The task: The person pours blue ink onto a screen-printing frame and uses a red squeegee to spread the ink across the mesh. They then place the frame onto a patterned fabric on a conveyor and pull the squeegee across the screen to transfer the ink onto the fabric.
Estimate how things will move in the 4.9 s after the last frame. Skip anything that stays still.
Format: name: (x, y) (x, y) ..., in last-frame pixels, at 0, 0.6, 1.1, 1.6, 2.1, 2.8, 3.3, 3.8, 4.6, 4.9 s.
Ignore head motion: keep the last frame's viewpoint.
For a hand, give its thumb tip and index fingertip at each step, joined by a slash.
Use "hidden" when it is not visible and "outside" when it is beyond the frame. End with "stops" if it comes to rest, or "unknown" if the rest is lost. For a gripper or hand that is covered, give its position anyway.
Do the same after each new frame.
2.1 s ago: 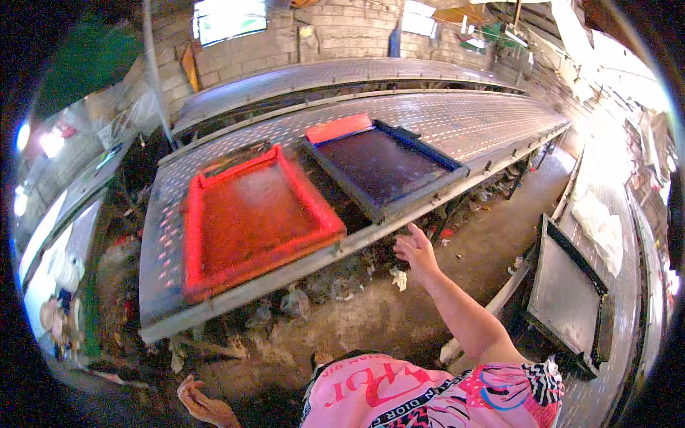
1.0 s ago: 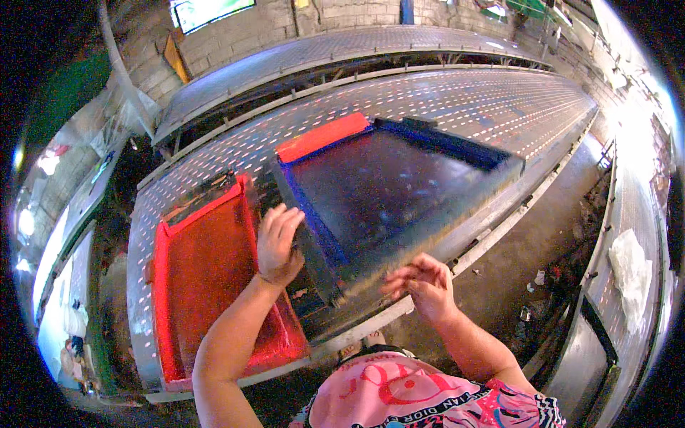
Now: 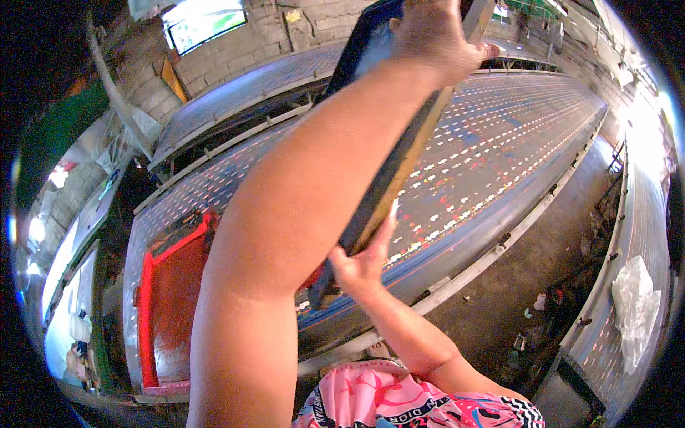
blue-inked screen-printing frame: (385, 139) (434, 159) (272, 156) (116, 328) outside outside outside outside outside outside
red squeegee: hidden (416, 299) (374, 262) (275, 319) (263, 397) outside outside outside outside outside
left hand: (493, 48)/outside (312, 181)/(333, 187) (155, 200)/(176, 195) (108, 419)/(107, 412) outside unknown
right hand: (334, 243)/(390, 199) (530, 236)/(532, 184) (453, 149)/(444, 106) (227, 155)/(212, 118) (115, 322)/(102, 303) (143, 411)/(139, 404) outside/(159, 418) outside outside unknown

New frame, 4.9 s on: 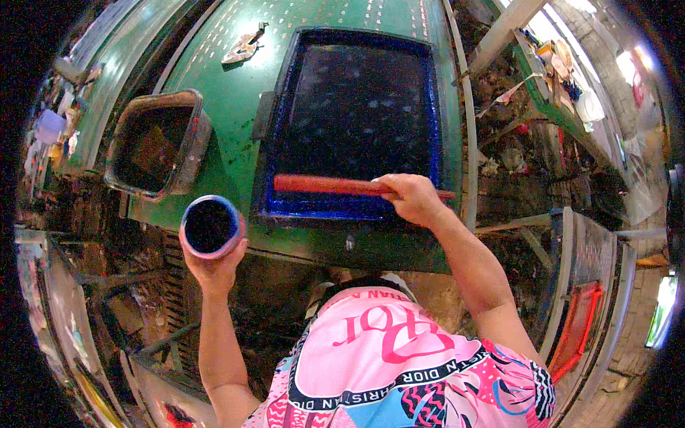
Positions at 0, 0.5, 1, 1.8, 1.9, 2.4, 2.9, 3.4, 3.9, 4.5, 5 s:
red squeegee: (359, 187) (482, 135) (482, 141) (476, 140) (478, 138) (465, 140) (456, 133) (405, 113) (373, 98) (337, 150) (354, 194)
jar of blue ink with red label: (213, 228) (363, 207) (421, 210) (429, 210) (434, 209) (454, 206) (380, 201) (273, 190) (292, 189) (198, 241) (185, 427)
left hand: (241, 239)/(197, 211) (338, 218)/(324, 174) (371, 214)/(391, 180) (380, 205)/(401, 183) (383, 205)/(404, 183) (394, 204)/(418, 180) (333, 201)/(350, 178) (266, 194)/(282, 167) (299, 211)/(296, 160) (240, 225)/(192, 206) (183, 409)/(176, 427)
right hand: (382, 193)/(374, 183) (469, 190)/(476, 175) (478, 197)/(484, 186) (479, 197)/(486, 185) (481, 196)/(488, 183) (475, 196)/(483, 182) (459, 189)/(467, 178) (404, 177)/(411, 160) (370, 176)/(373, 157) (381, 181)/(375, 165) (368, 203)/(359, 192)

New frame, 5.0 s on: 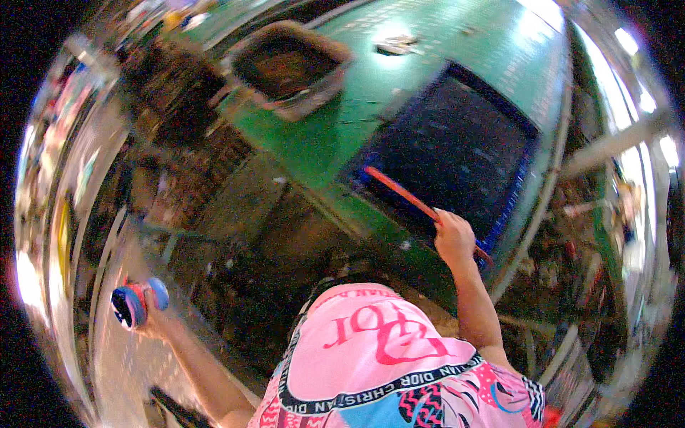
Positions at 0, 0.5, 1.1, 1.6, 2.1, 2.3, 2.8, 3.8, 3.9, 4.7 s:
blue-inked screen-printing frame: (452, 160) (452, 160) (452, 160) (452, 160) (457, 147) (452, 134) (304, 63) (126, 82) (124, 81) (142, 47)
red squeegee: (426, 212) (413, 200) (408, 210) (414, 224) (418, 229) (412, 241) (279, 190) (136, 141) (128, 120) (141, 74)
jar of blue ink with red label: (139, 302) (157, 351) (163, 360) hidden hidden hidden hidden hidden hidden hidden
left hand: (148, 287)/(125, 297) (155, 337)/(148, 359) (171, 330)/(159, 344) (370, 145)/(356, 125) (400, 120)/(382, 103) (386, 122)/(364, 100) (207, 99)/(202, 92) (82, 139)/(78, 142) unknown
right hand: (438, 223)/(436, 210) (425, 229)/(429, 208) (432, 235)/(440, 217) (495, 261)/(493, 257) (494, 255)/(493, 253) (497, 245)/(488, 248) (449, 169)/(446, 144) (171, 68)/(171, 65) (169, 68)/(169, 65) (177, 34)/(178, 33)

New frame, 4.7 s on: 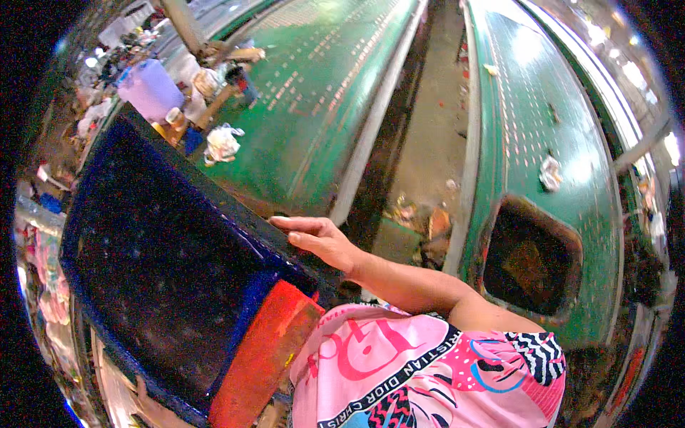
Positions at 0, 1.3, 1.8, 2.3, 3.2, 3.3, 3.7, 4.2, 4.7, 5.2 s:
blue-inked screen-printing frame: (177, 273) (221, 105) (273, 32) (296, 37) (347, 6) (348, 7) (363, 3) outside (380, 4) outside
red squeegee: (262, 358) (320, 158) (358, 87) (361, 97) (394, 55) (395, 52) (402, 47) (411, 35) (411, 33) (420, 28)
right hand: (286, 237)/(270, 223) (321, 89)/(305, 88) (355, 48)/(341, 47) (371, 42)/(359, 43) (394, 24)/(384, 24) (396, 22)/(386, 22) (398, 18)/(389, 19) (409, 10)/(402, 11) (414, 7)/(407, 9) (415, 6)/(408, 7)

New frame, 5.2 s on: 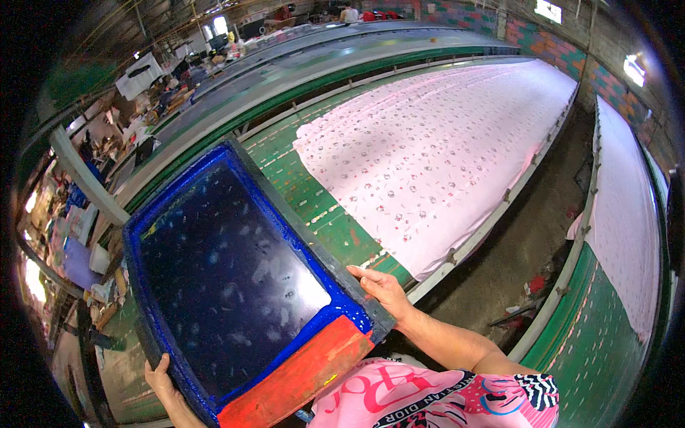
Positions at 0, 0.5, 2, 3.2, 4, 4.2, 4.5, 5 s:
blue-inked screen-printing frame: (236, 284) (278, 253) (386, 189) (381, 209) (386, 202) (384, 204) stops
red squeegee: (298, 374) (333, 349) (435, 251) (436, 247) (427, 240) (430, 241) (428, 247) (384, 199)
left hand: (166, 353)/(152, 350) (197, 325)/(183, 324) (328, 241)/(313, 237) (299, 233)/(300, 242) (309, 227)/(309, 235) (308, 229)/(307, 237) (309, 229)/(308, 235) (307, 235)/(306, 239)
right hand: (360, 282)/(348, 271) (398, 253)/(381, 243) (471, 178)/(459, 181) (459, 245)/(449, 237) (438, 237)/(423, 236) (445, 238)/(427, 238) (439, 244)/(423, 241) (391, 198)/(378, 197)

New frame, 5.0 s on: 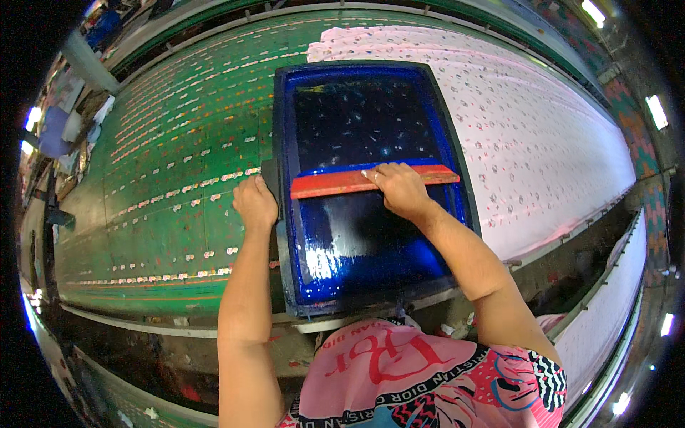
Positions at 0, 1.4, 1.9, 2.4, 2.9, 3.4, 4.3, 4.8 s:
blue-inked screen-printing frame: (369, 180) (369, 174) (370, 181) (371, 178) (367, 171) (377, 174) (421, 155) (516, 149)
red squeegee: (375, 180) (368, 88) (385, 197) (396, 268) (406, 281) (387, 280) (423, 274) (520, 233)
left hand: (259, 178)/(259, 178) (254, 185)/(253, 183) (257, 172)/(255, 169) (275, 179)/(266, 184) (268, 191)/(253, 193) (267, 197)/(255, 198) (275, 182)/(261, 183) (434, 153)/(416, 150)
right hand: (384, 183)/(368, 173) (375, 90)/(365, 87) (394, 201)/(381, 193) (400, 274)/(389, 262) (418, 297)/(414, 270) (458, 231)/(461, 210) (500, 211)/(500, 197) (558, 186)/(556, 181)

